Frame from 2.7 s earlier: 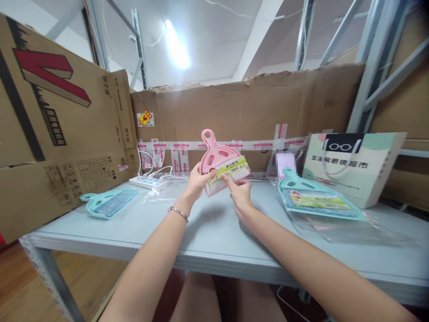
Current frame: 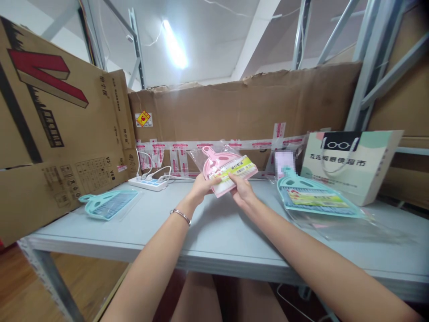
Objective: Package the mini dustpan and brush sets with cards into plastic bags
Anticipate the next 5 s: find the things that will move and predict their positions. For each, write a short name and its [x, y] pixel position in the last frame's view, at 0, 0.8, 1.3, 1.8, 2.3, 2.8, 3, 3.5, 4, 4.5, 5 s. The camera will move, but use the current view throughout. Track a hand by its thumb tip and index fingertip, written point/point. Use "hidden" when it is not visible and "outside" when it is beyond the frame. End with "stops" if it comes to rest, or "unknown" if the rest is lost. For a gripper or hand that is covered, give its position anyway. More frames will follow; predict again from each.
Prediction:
pink mini dustpan: [227, 171] [219, 178] [219, 178] [219, 171] [222, 162] [216, 163] [218, 162] [225, 163] [224, 164] [212, 175] [221, 174]
pink mini brush: [223, 165] [219, 176] [219, 175] [218, 168] [222, 159] [216, 158] [216, 158] [224, 160] [224, 161] [210, 170] [217, 170]
yellow-green label card: [233, 170] [221, 180] [220, 178] [219, 167] [224, 164] [218, 163] [220, 164] [226, 173] [226, 175] [216, 180] [227, 174]
clear plastic bag: [216, 160] [217, 173] [217, 175] [217, 174] [221, 166] [217, 167] [218, 166] [224, 168] [224, 169] [214, 183] [220, 177]
left hand: [224, 178]/[220, 172] [211, 176]/[208, 177] [206, 176]/[203, 176] [206, 174]/[202, 177] [206, 167]/[207, 166] [210, 167]/[210, 169] [210, 168]/[211, 169] [216, 180]/[213, 180] [216, 181]/[213, 186] [207, 170]/[205, 169] [210, 167]/[213, 173]
right hand: [227, 172]/[232, 170] [232, 177]/[233, 183] [230, 184]/[227, 179] [232, 181]/[228, 174] [238, 176]/[237, 173] [233, 169]/[229, 169] [228, 174]/[232, 167] [238, 173]/[245, 170] [238, 175]/[245, 171] [229, 177]/[228, 170] [233, 179]/[240, 177]

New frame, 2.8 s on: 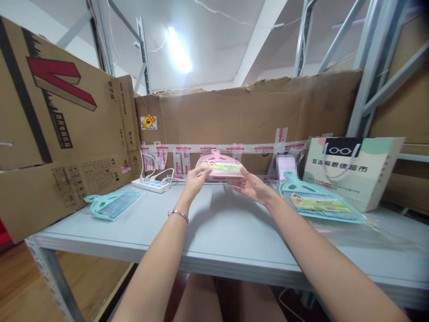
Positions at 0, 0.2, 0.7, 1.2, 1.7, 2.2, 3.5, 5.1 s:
pink mini dustpan: [219, 165] [220, 165] [228, 166] [227, 167] [215, 177] [224, 177] [223, 185] [195, 189]
pink mini brush: [219, 161] [219, 161] [227, 163] [226, 164] [213, 172] [220, 172] [219, 181] [220, 199]
yellow-green label card: [221, 166] [223, 167] [228, 176] [228, 178] [218, 183] [229, 177] [234, 188] [260, 197]
clear plastic bag: [221, 170] [221, 169] [228, 171] [227, 172] [217, 186] [223, 180] [166, 180] [166, 180]
left hand: [213, 170]/[213, 172] [213, 171]/[214, 172] [219, 182]/[216, 183] [218, 184]/[215, 188] [210, 173]/[208, 172] [213, 169]/[216, 176] [215, 179]/[212, 178] [187, 206]/[191, 205]
right hand: [235, 172]/[232, 172] [231, 177]/[235, 170] [240, 176]/[248, 174] [240, 178]/[247, 174] [232, 180]/[231, 172] [235, 182]/[242, 180] [233, 176]/[238, 179] [226, 205]/[223, 208]

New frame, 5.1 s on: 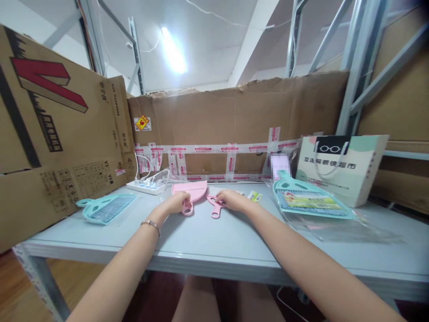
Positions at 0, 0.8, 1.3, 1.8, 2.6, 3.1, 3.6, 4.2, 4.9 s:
teal mini dustpan: [308, 198] [302, 195] [203, 162] [224, 168] [226, 173] [224, 178] [219, 180] [196, 170] [194, 192]
teal mini brush: [303, 191] [301, 189] [200, 158] [220, 164] [222, 171] [221, 173] [218, 177] [232, 176] [218, 184]
yellow-green label card: [310, 201] [301, 203] [208, 166] [228, 173] [231, 173] [234, 169] hidden hidden [256, 195]
clear plastic bag: [315, 205] [302, 200] [210, 166] [219, 168] [175, 172] [161, 181] stops
left hand: [183, 208]/[187, 207] [276, 193]/[269, 191] [193, 171]/[189, 171] [212, 176]/[204, 180] [181, 172]/[180, 175] [205, 176]/[204, 167] [209, 174]/[208, 167] [197, 167]/[191, 162] [199, 178]/[206, 175]

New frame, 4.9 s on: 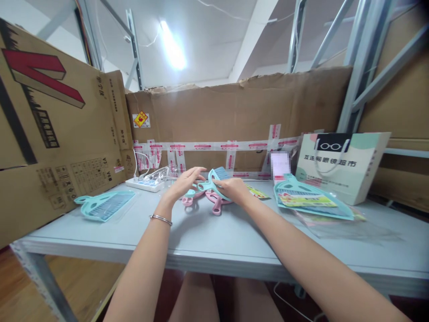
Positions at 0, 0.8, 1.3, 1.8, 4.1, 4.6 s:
teal mini dustpan: [194, 189] [183, 188] stops
teal mini brush: [217, 181] [223, 191] [228, 195] stops
teal mini dustpan: [309, 198] [317, 201] [307, 198] [306, 199] [215, 176] [230, 175]
teal mini brush: [302, 190] [312, 193] [301, 189] [299, 191] [212, 171] [227, 172]
clear plastic bag: [314, 205] [320, 206] [313, 205] [311, 207] [205, 175] [182, 176]
left hand: [198, 175]/[206, 171] [230, 199]/[222, 199] [226, 185]/[220, 195] [225, 185]/[217, 197] [193, 166]/[197, 174] [188, 167]/[189, 172]
right hand: [217, 187]/[211, 182] [279, 176]/[280, 175] [322, 187]/[322, 189] [305, 186]/[319, 187] unknown

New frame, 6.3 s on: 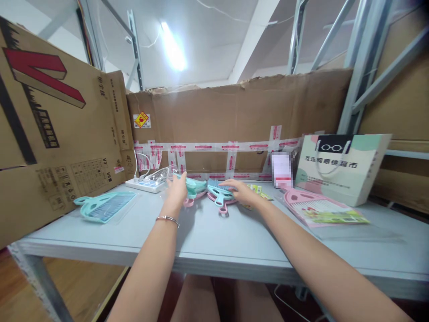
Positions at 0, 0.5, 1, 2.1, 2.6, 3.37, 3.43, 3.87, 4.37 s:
teal mini brush: [220, 192] [227, 202] stops
pink mini dustpan: [316, 208] [290, 191] [267, 176] [216, 173] [215, 186] [215, 195] [216, 194] [247, 172] [265, 156]
pink mini brush: [309, 203] [284, 186] [263, 172] [211, 169] [210, 184] [210, 193] [211, 192] [242, 171] [260, 153]
yellow-green label card: [335, 216] [304, 198] [276, 182] [228, 177] [229, 184] [233, 194] [234, 194] [256, 174] [248, 195]
clear plastic bag: [330, 218] [299, 200] [274, 184] [217, 176] [214, 181] [210, 192] [210, 192] [186, 181] [161, 179]
left hand: [183, 192]/[187, 176] [180, 175]/[186, 163] [208, 170]/[207, 166] [193, 165]/[191, 175] [196, 166]/[188, 161] [201, 174]/[201, 178] [197, 174]/[197, 178] [168, 171]/[169, 173] [193, 164]/[192, 158]

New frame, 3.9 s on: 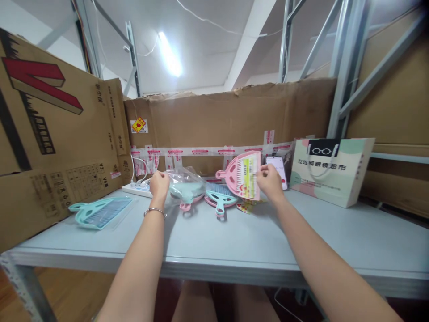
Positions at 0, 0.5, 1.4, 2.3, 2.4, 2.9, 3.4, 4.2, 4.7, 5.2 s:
pink mini dustpan: [241, 175] [258, 160] [215, 184] [213, 191] [211, 195] [205, 190] [204, 190] [205, 202] [213, 202] [219, 205]
pink mini brush: [237, 174] [253, 157] [222, 191] [248, 179] [252, 177] [250, 170] [252, 167] [212, 196] [214, 195] [218, 198]
yellow-green label card: [250, 177] [244, 199] stops
clear plastic bag: [182, 185] [157, 183] stops
left hand: [165, 175]/[166, 177] [190, 168]/[189, 162] [212, 181]/[213, 170] [192, 172]/[198, 163] [195, 173]/[202, 167] [197, 171]/[200, 164] [193, 167]/[196, 167] [202, 170]/[206, 177] [214, 182]/[215, 178] [219, 187]/[218, 189]
right hand: [255, 174]/[258, 171] [264, 168]/[270, 166] [217, 183]/[217, 176] unknown

